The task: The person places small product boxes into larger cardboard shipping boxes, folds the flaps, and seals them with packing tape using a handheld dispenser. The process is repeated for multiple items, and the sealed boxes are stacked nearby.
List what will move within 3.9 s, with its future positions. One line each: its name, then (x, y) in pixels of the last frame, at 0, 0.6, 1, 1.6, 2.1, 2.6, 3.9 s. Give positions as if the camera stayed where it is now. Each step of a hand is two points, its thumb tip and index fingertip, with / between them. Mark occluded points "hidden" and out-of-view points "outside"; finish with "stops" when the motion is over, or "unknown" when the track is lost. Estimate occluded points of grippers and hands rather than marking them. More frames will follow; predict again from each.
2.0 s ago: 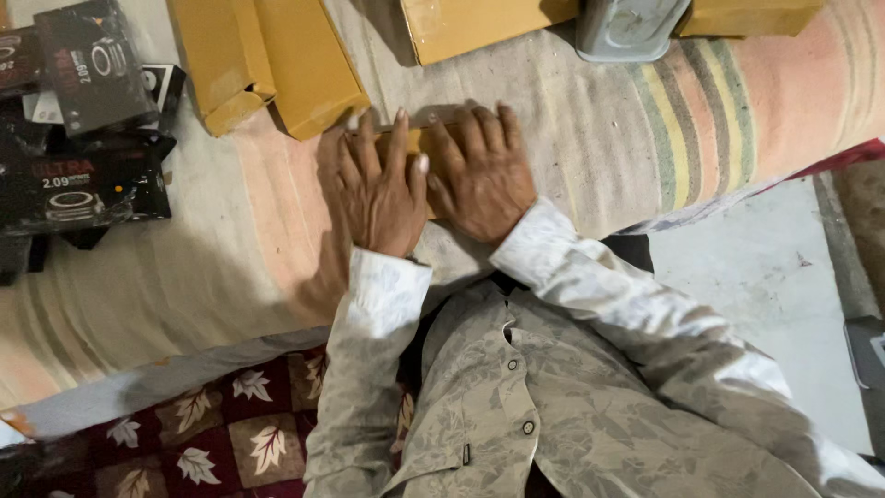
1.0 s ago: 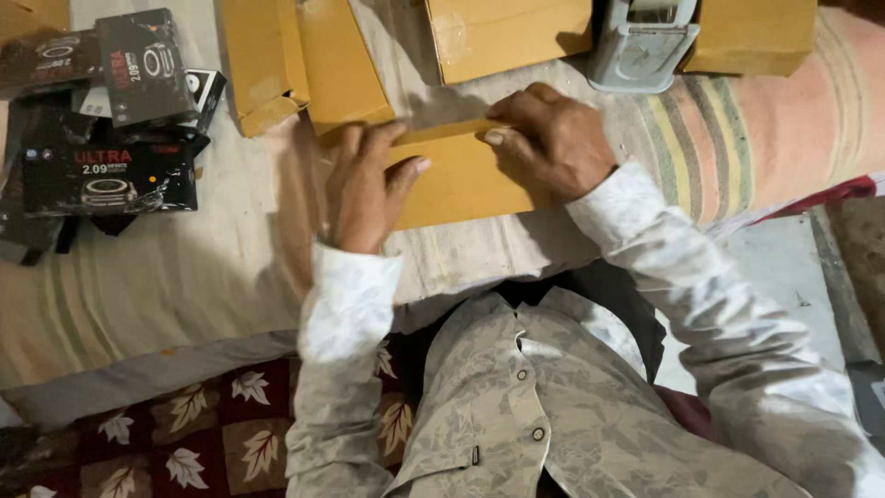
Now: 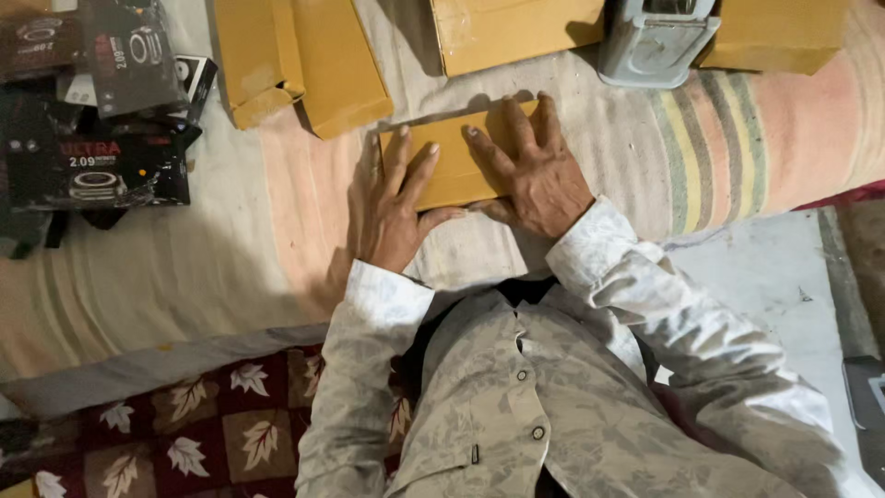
brown cardboard box: (460, 159) (461, 153) (455, 156) (452, 163) (463, 158) outside hidden
left hand: (455, 221)/(430, 155) (451, 129)/(432, 117) (442, 127)/(426, 120) (443, 133)/(425, 123) (447, 134)/(414, 119) (428, 189)/(417, 176) (202, 85)/(116, 71)
right hand: (474, 210)/(473, 132) (456, 134)/(486, 110) (452, 134)/(481, 118) (456, 135)/(479, 118) (468, 129)/(481, 105) outside (514, 170)/(511, 145)

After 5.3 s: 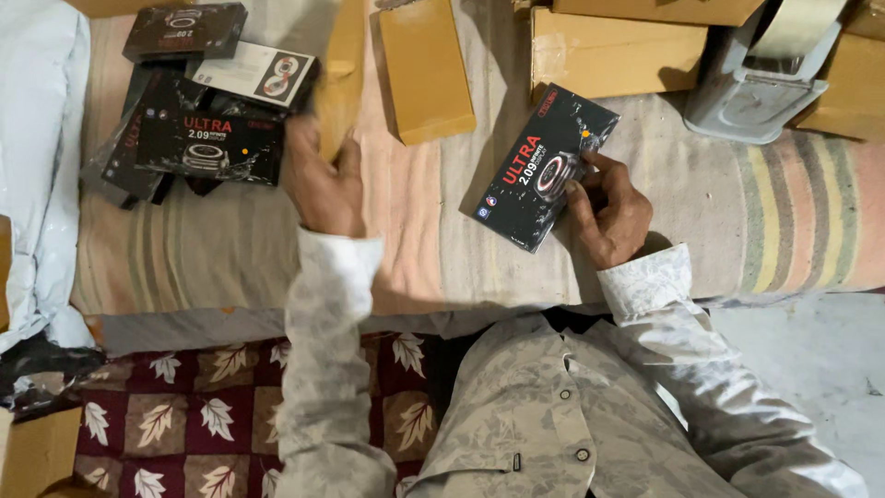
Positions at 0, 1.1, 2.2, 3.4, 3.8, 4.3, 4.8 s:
brown cardboard box: (339, 83) (540, 228) (500, 215) (470, 184) (466, 186) (493, 185) (484, 191)
black smartwatch box: (542, 166) (580, 102) (740, 165) (470, 181) (478, 188) hidden hidden
left hand: (349, 139)/(319, 124) (503, 218)/(506, 173) (440, 215)/(464, 186) (430, 175)/(426, 155) (430, 187)/(427, 180) (443, 166)/(444, 137) (435, 162)/(438, 151)
right hand: (573, 185)/(590, 156) (513, 145)/(535, 169) (844, 184)/outside (512, 204)/(494, 164) (505, 202)/(555, 148) (547, 181)/(534, 138) (537, 171)/(514, 154)

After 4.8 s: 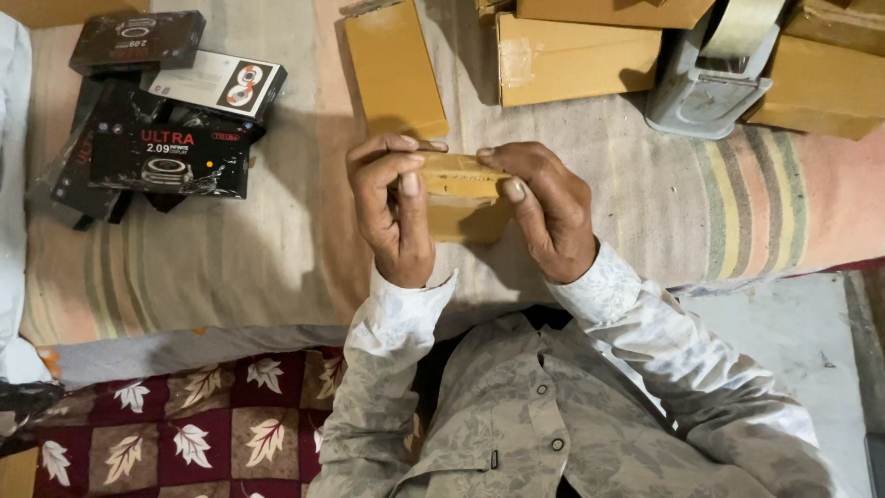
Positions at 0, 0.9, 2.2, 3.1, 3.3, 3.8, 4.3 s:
brown cardboard box: (463, 196) (453, 199) (504, 194) (504, 194) (504, 194) (555, 187) (539, 179)
left hand: (415, 169)/(417, 158) (528, 223)/(423, 174) (645, 195)/(654, 128) (643, 199)/(625, 164) (638, 187)/(616, 137) (575, 199)/(607, 112) (537, 208)/(511, 195)
right hand: (514, 176)/(491, 160) (517, 227)/(490, 166) (731, 31)/(764, 3) (694, 114)/(687, 131) (657, 135)/(659, 136) (672, 177)/(666, 196) (613, 174)/(596, 199)

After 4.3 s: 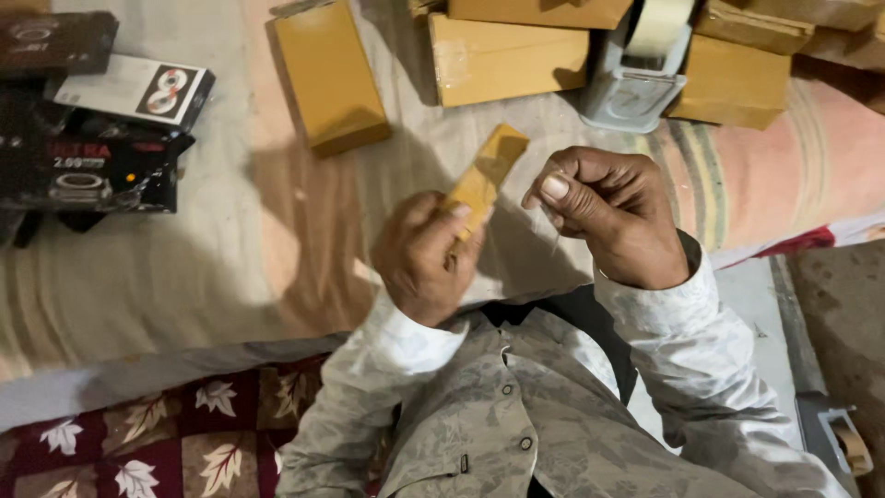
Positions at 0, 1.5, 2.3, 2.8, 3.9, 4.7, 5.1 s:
brown cardboard box: (481, 187) (447, 264) (417, 197) (433, 190) (428, 196) (431, 191) (435, 201)
left hand: (483, 216)/(455, 206) (470, 285)/(450, 241) (362, 196)/(333, 176) (392, 165)/(368, 160) (411, 176)/(402, 169) (411, 213)/(381, 178) (414, 196)/(404, 170)
right hand: (550, 178)/(537, 203) (470, 292)/(460, 277) (475, 183)/(504, 143) (471, 164)/(507, 121) (423, 172)/(434, 160) (464, 191)/(479, 156) (417, 190)/(413, 165)

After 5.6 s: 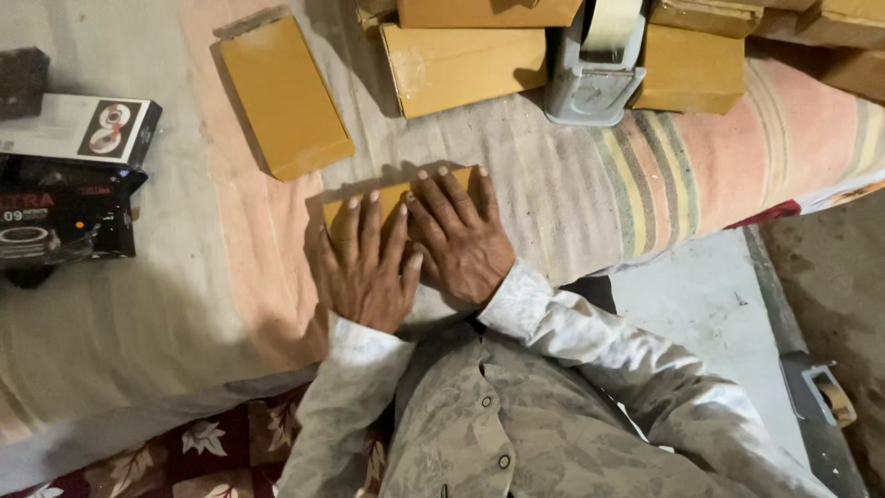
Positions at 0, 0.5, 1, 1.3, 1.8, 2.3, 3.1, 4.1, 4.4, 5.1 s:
brown cardboard box: (404, 214) (389, 218) (396, 161) (418, 205) (868, 16) hidden hidden hidden hidden hidden
brown cardboard box: (285, 97) (285, 97) (285, 97) (285, 97) (285, 97) (285, 97) (301, 112) (426, 235) (428, 233) (389, 246)
white and black smartwatch box: (76, 129) (76, 129) (76, 129) (76, 129) (76, 129) (76, 129) (96, 130) (275, 228) stops
left hand: (420, 256)/(394, 208) (410, 241)/(387, 210) (381, 195)/(306, 141) (379, 191)/(344, 169) (432, 206)/(426, 191) (259, 180)/(269, 183) (189, 149)/(142, 114) (425, 253)/(399, 196) (409, 259)/(318, 193) (331, 270)/(348, 213)
right hand: (416, 246)/(413, 190) (420, 248)/(426, 205) (452, 194)/(465, 144) (480, 238)/(481, 187) (851, 25)/(808, 21) (394, 216)/(389, 197) (312, 208)/(356, 114) (452, 218)/(456, 155) (434, 167)/(463, 196) (471, 205)/(460, 163)

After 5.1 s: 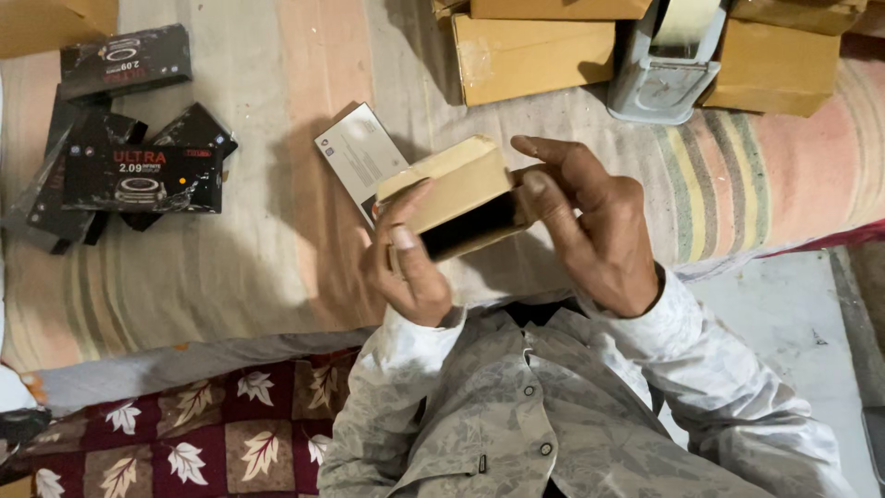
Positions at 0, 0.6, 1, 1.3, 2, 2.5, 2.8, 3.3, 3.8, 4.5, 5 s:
brown cardboard box: (454, 205) (285, 286) (404, 190) (439, 202) (408, 191) (410, 193) (411, 197) (394, 203) (507, 147) (540, 153) (540, 162)
white and black smartwatch box: (362, 159) (371, 168) (565, 45) (492, 95) (397, 197) (400, 189) hidden hidden hidden hidden hidden
left hand: (398, 230)/(417, 185) (192, 356)/(225, 289) (327, 229)/(362, 177) (369, 203)/(388, 170) (365, 219)/(348, 182) (358, 195)/(313, 165) (359, 182)/(369, 164) (454, 219)/(354, 196) (565, 204)/(595, 127) (598, 200)/(610, 139) (603, 212)/(622, 137)
right hand: (531, 183)/(524, 145) (375, 181)/(397, 149) (628, 70)/(617, 43) (516, 122)/(533, 83) (438, 207)/(445, 167) (450, 162)/(435, 134) (444, 173)/(427, 160) (451, 227)/(410, 185) (709, 87)/(706, 95) (712, 5)/outside (671, 89)/(676, 104)

